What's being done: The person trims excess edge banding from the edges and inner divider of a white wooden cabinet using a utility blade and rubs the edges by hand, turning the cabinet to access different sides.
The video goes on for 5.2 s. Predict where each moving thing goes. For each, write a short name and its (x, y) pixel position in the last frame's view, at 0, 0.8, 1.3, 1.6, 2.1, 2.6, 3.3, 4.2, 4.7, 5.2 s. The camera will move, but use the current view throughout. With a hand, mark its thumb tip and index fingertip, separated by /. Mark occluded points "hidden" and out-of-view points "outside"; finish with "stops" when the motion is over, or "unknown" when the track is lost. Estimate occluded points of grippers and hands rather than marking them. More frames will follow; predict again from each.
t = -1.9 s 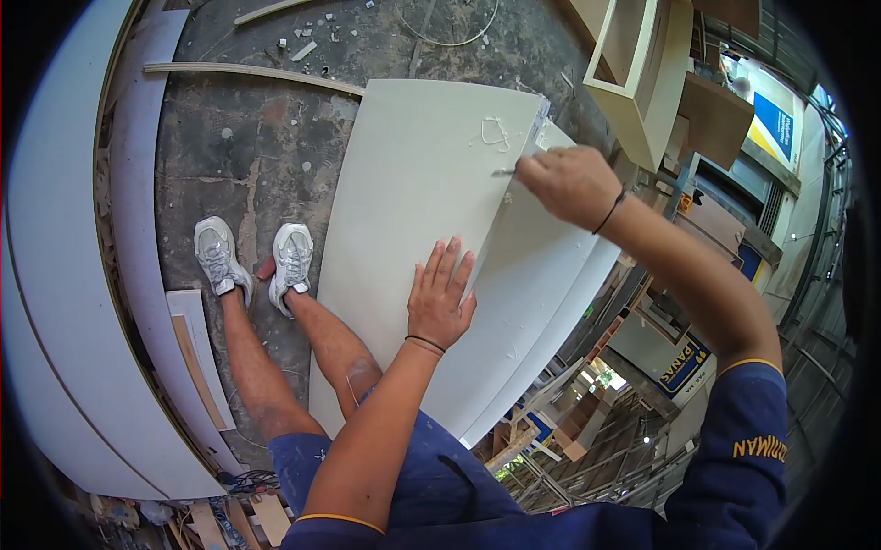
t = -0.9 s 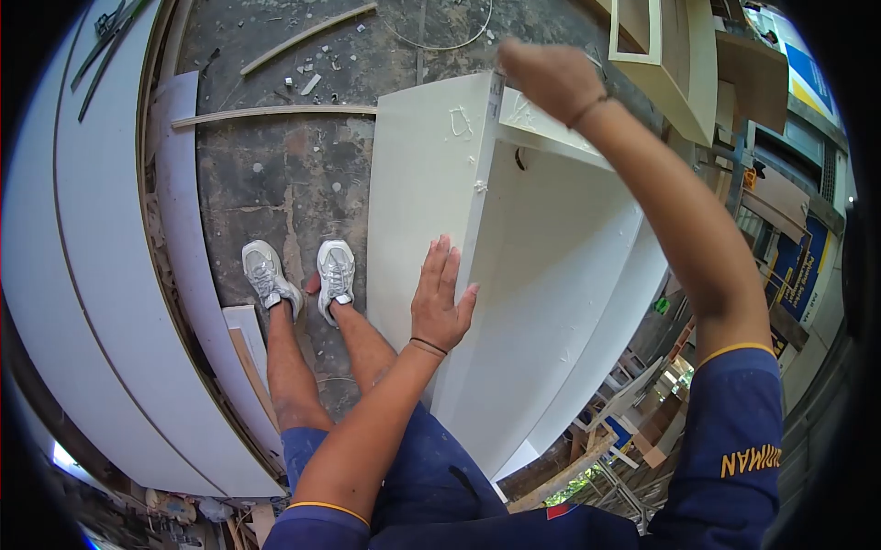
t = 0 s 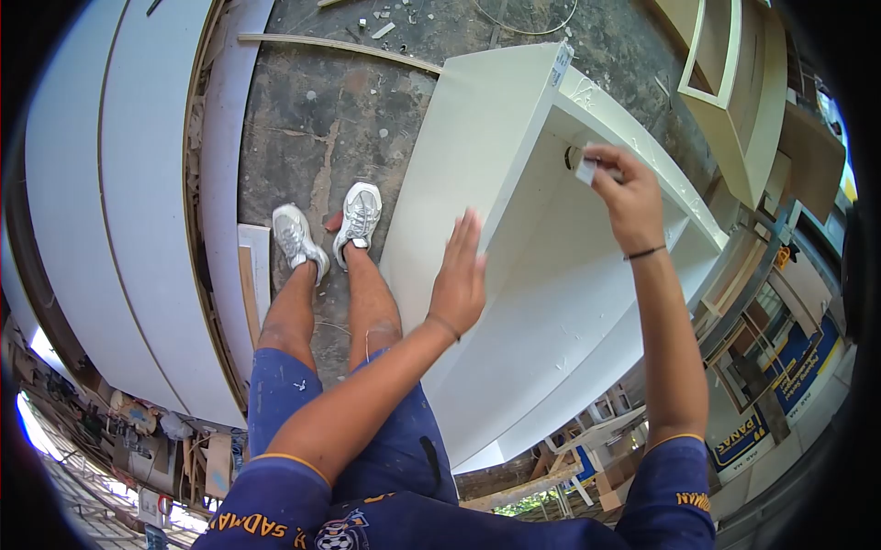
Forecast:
small metal utility blade: (586, 169) (505, 140) (503, 117) (547, 45) (441, 237) (422, 323) (429, 264) (486, 174) (511, 118) (430, 282)
left hand: (481, 259)/(475, 217) (418, 360)/(418, 344) (418, 363)/(415, 345) (418, 363)/(414, 346) (416, 363)/(414, 347) (417, 362)/(415, 345) (417, 363)/(415, 346) (416, 364)/(413, 346) (404, 408)/(403, 375) (401, 437)/(394, 405)
right hand: (592, 169)/(591, 149) (521, 154)/(509, 141) (524, 133)/(513, 115) (561, 58)/(547, 44) (458, 252)/(446, 240) (446, 313)/(436, 303) (446, 276)/(436, 265) (499, 185)/(497, 179) (529, 136)/(511, 122) (446, 298)/(434, 283)

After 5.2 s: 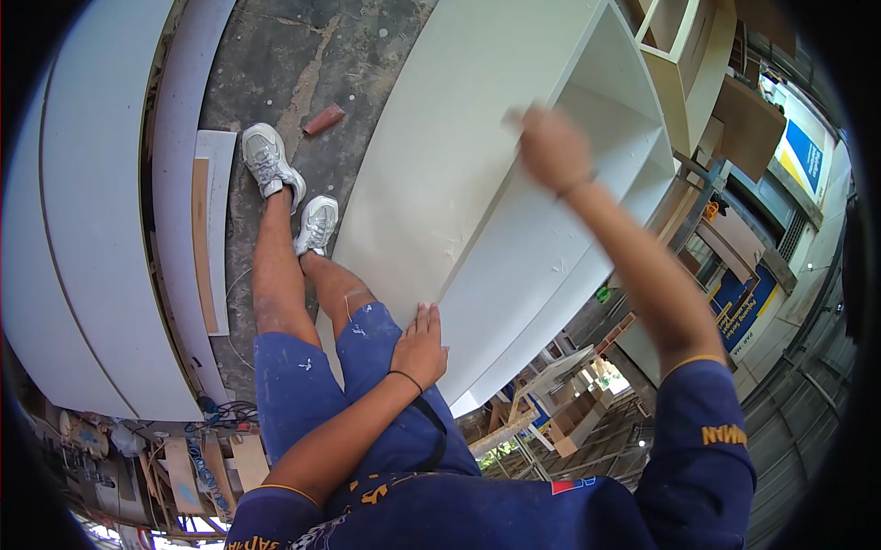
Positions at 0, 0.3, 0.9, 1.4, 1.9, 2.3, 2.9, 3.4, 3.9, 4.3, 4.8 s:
small metal utility blade: (511, 120) (525, 112) (526, 261) (496, 295) (543, 211) (530, 108) (472, 215) (450, 240) (447, 252) (496, 163) (469, 207)
left hand: (446, 349)/(430, 309) (441, 321)/(420, 293) (485, 231)/(472, 206) (492, 202)/(476, 197) (496, 195)/(487, 194) (443, 292)/(444, 281) (416, 334)/(414, 326) (412, 337)/(412, 330) stops
right hand: (531, 134)/(514, 122) (544, 124)/(525, 111) (516, 275)/(523, 262) (486, 305)/(492, 294) (533, 225)/(538, 212) (541, 119)/(533, 107) (492, 225)/(477, 215) (469, 246)/(451, 237) (468, 260)/(449, 250) (516, 175)/(497, 161) (483, 216)/(472, 205)

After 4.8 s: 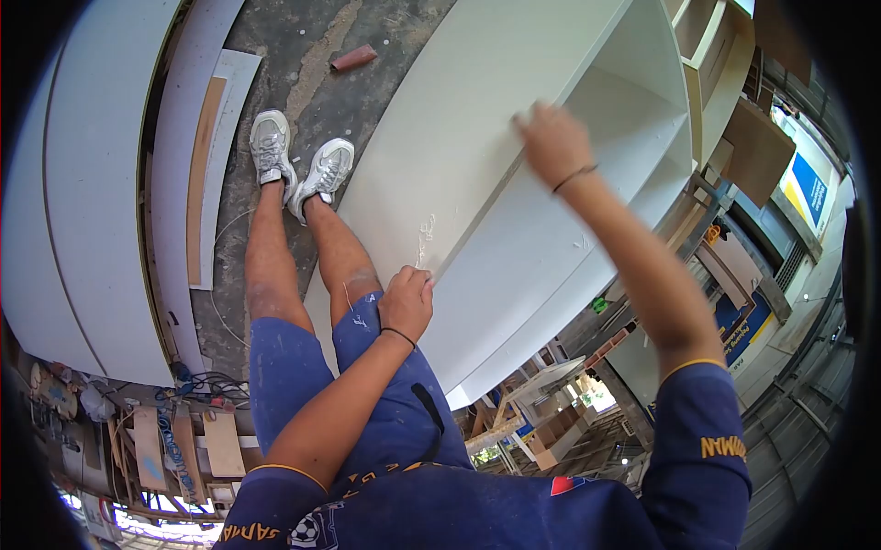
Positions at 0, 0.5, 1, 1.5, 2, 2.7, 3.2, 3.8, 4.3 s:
small metal utility blade: (518, 122) (568, 68) (514, 137) (394, 327) (408, 284) (404, 301) (432, 251) (504, 160) (359, 368)
left hand: (428, 284)/(428, 277) (419, 338)/(408, 301) (392, 377)/(382, 341) (388, 385)/(378, 349) (386, 385)/(375, 351) (393, 374)/(378, 339) (380, 388)/(371, 367) (357, 415)/(342, 388) (363, 426)/(345, 399)
right hand: (533, 133)/(521, 122) (583, 84)/(566, 64) (529, 157)/(510, 133) (410, 320)/(405, 310) (413, 293)/(420, 287) (414, 300)/(419, 293) (444, 264)/(439, 257) (521, 184)/(509, 158) (365, 370)/(364, 365)

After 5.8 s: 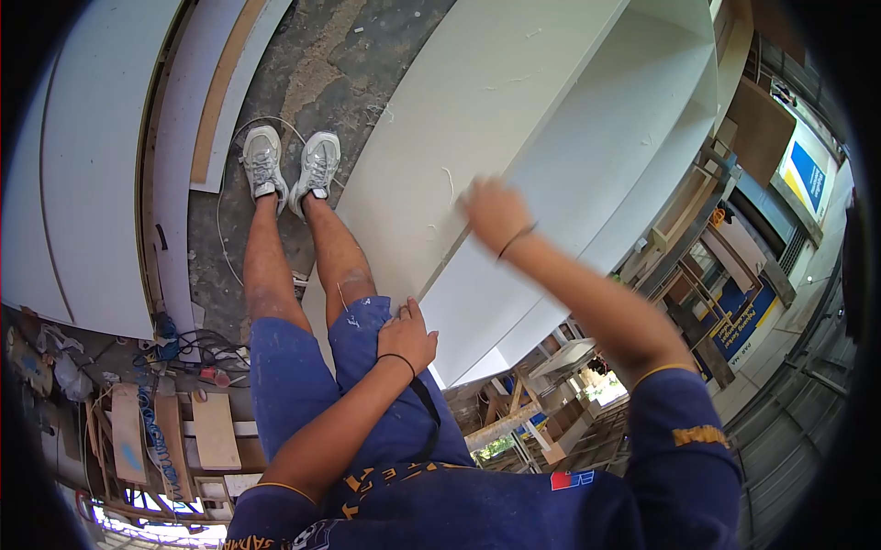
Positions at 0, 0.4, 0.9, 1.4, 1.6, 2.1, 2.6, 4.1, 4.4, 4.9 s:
small metal utility blade: (463, 203) (558, 61) (498, 151) (387, 336) (508, 144) (428, 241) (440, 230) (487, 169) (378, 352) (393, 395)
left hand: (434, 334)/(406, 299) (428, 336)/(408, 304) (391, 373)/(379, 349) (378, 387)/(359, 353) (371, 386)/(354, 354) (381, 391)/(364, 357) (379, 392)/(364, 359) (377, 391)/(363, 362) (319, 328)/(315, 313) (485, 208)/(477, 171)
right hand: (468, 205)/(478, 203) (569, 81)/(553, 66) (512, 164)/(497, 148) (401, 335)/(390, 327) (521, 166)/(506, 140) (446, 254)/(432, 239) (450, 244)/(443, 232) (501, 181)/(486, 168) (387, 361)/(385, 357) (391, 405)/(393, 395)

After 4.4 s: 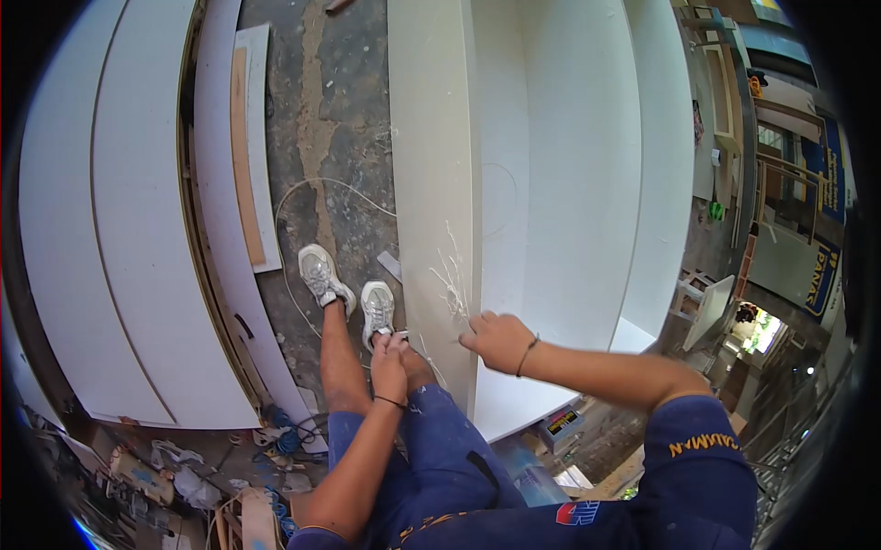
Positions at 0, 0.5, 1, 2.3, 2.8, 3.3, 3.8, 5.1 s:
small metal utility blade: (463, 338) (511, 396) (498, 256) hidden (454, 460) (459, 426) (459, 398) (449, 214)
left hand: (395, 339)/(391, 330) (481, 118)/(453, 94) (488, 401)/(461, 378) (475, 454)/(458, 438) (478, 482)/(474, 467) (463, 495)/(460, 481) (468, 492)/(465, 479) (471, 412)/(460, 395)
right hand: (477, 345)/(474, 342) (511, 409)/(511, 396) (512, 277)/(502, 258) (483, 243)/(466, 224) (467, 463)/(466, 456) (469, 431)/(460, 424) (472, 405)/(457, 396) (473, 223)/(450, 205)

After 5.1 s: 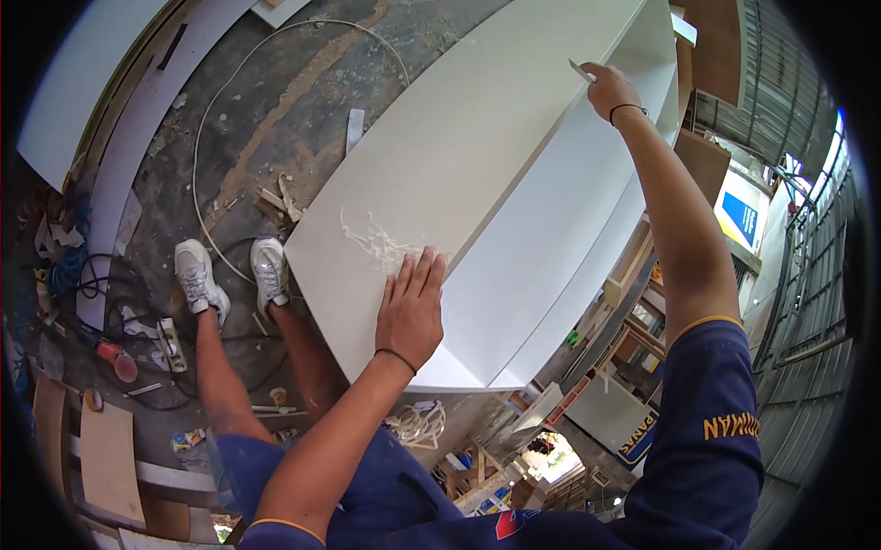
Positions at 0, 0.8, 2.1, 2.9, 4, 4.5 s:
small metal utility blade: (580, 70) (555, 93) (367, 336) (526, 139) (402, 297) (354, 360)
left hand: (436, 296)/(437, 258) (432, 291)/(432, 281) (295, 405)/(285, 396) (306, 413)/(303, 402) (270, 440)/(269, 425) (272, 442)/(269, 427)
right hand: (599, 85)/(584, 68) (573, 104)/(553, 94) (392, 345)/(369, 332) (537, 153)/(524, 136) (411, 311)/(406, 300) (361, 373)/(363, 366)

